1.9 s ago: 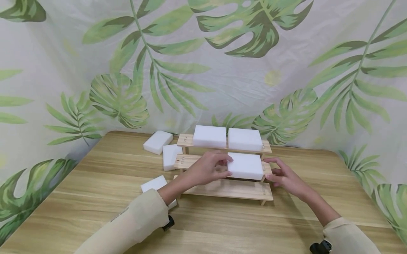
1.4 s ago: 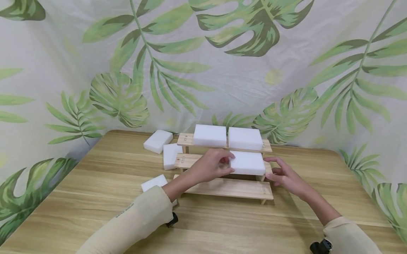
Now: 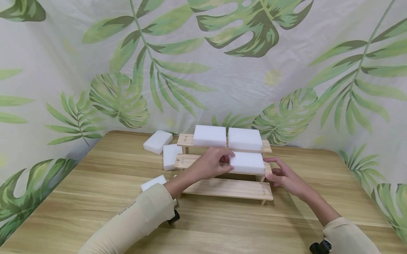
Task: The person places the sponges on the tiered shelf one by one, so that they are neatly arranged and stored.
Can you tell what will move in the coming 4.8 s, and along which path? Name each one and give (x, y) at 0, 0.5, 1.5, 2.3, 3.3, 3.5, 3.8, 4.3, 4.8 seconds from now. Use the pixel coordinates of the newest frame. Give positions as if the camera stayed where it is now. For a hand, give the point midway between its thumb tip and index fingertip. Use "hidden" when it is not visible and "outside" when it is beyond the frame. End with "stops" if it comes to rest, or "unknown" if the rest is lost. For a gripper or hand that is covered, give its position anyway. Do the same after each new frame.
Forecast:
white rectangular sponge: (154, 183) (154, 183) (154, 183) (156, 192) (151, 178) (150, 178) (151, 178) (150, 178) (147, 172)
left hand: (226, 163) (219, 162) (163, 166) (145, 176) (139, 169) (141, 171) (139, 177) (137, 177) (133, 171)

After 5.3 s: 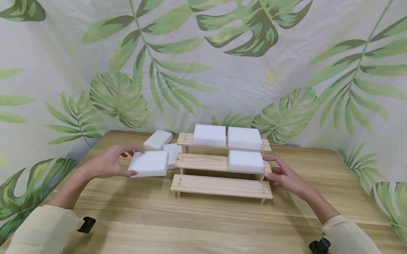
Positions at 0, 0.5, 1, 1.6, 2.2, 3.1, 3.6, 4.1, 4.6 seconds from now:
white rectangular sponge: (149, 164) (150, 161) (158, 159) (173, 161) (188, 163) (207, 164) (205, 163) (206, 162) (208, 159)
left hand: (134, 164) (136, 161) (143, 159) (158, 161) (173, 163) (191, 164) (189, 164) (189, 163) (190, 160)

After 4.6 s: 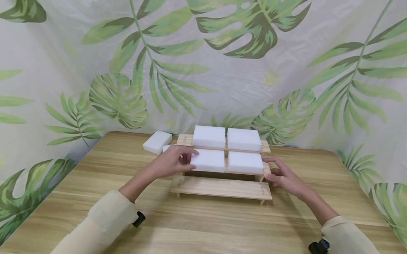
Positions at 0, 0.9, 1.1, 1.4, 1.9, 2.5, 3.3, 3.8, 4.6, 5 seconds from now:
white rectangular sponge: (165, 148) (165, 148) (165, 148) (165, 148) (169, 159) (159, 164) (154, 165) (148, 163) (184, 177) (211, 188)
left hand: (189, 161) (187, 158) (176, 154) (162, 155) (158, 162) (150, 167) (142, 168) (133, 165) (167, 176) (190, 187)

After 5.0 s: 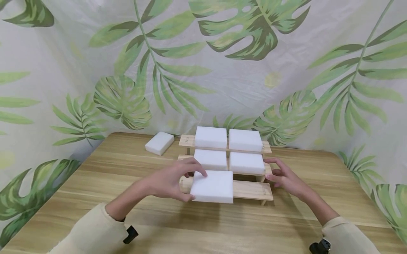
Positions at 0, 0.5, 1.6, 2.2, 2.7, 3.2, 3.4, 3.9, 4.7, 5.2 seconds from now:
white rectangular sponge: (212, 186) (239, 195) (246, 190) (247, 186) stops
white rectangular sponge: (160, 143) (160, 143) (160, 143) (160, 143) (160, 143) (160, 143) (162, 142) (162, 146) (157, 149) (154, 152)
left hand: (192, 186) (218, 194) (226, 191) (227, 185) (208, 169) (163, 144) (158, 146) (154, 150) (147, 155) (143, 157)

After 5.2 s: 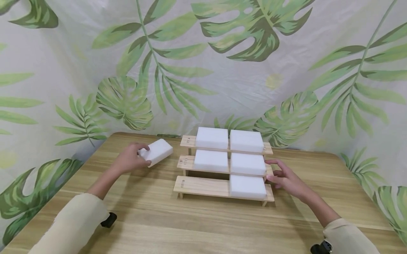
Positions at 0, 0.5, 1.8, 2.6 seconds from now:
white rectangular sponge: (156, 152) (153, 157) (194, 191) (208, 191)
left hand: (144, 157) (136, 161) (176, 192) (188, 193)

